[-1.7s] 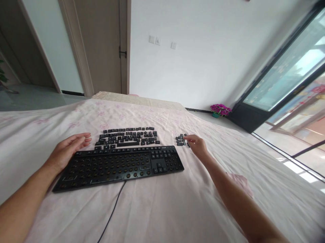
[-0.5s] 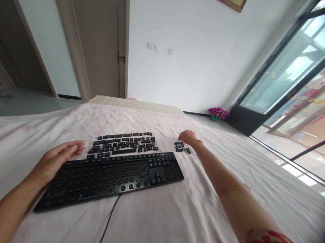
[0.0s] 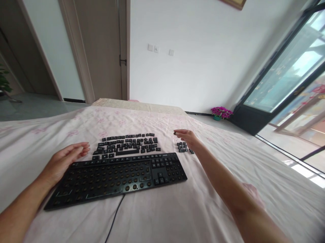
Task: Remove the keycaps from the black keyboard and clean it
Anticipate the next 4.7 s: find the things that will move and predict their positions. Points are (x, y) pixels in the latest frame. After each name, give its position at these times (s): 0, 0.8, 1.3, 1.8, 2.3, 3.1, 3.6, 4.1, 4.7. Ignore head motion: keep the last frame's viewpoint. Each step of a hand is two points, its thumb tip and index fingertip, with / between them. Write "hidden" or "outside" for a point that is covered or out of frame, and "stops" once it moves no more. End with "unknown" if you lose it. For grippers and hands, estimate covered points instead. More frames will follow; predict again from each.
small black keycap: (175, 133) (169, 145) (178, 161) (174, 163) (173, 163) (173, 164) hidden hidden hidden
right hand: (175, 133)/(174, 132) (170, 147)/(169, 144) (179, 162)/(178, 160) (176, 163)/(173, 165) (175, 164)/(174, 167) (183, 166)/(172, 168) (193, 143)/(190, 141) (191, 144)/(185, 140) (191, 143)/(186, 140)

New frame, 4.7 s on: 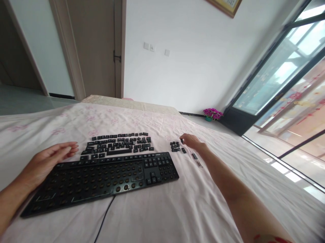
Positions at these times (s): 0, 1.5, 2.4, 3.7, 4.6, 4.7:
long black keycap: (181, 140) (175, 163) stops
right hand: (184, 143)/(180, 140) (176, 167)/(171, 161) (174, 166)/(170, 164) (170, 164)/(169, 166) (172, 165)/(175, 161) (171, 165)/(174, 162)

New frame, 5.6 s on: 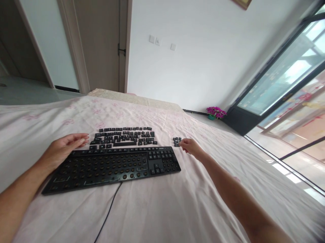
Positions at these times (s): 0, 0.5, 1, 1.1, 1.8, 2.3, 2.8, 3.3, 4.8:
small black keycap: (174, 139) (174, 139) (174, 139) (174, 139) (174, 139) (174, 138) (174, 138) (164, 137) (165, 158)
right hand: (179, 144)/(181, 148) (176, 137)/(175, 137) (175, 137)/(174, 136) (175, 135)/(174, 135) (175, 139)/(174, 137) (175, 138)/(174, 137) (175, 138)/(173, 138) (165, 138)/(164, 138) (166, 160)/(163, 159)

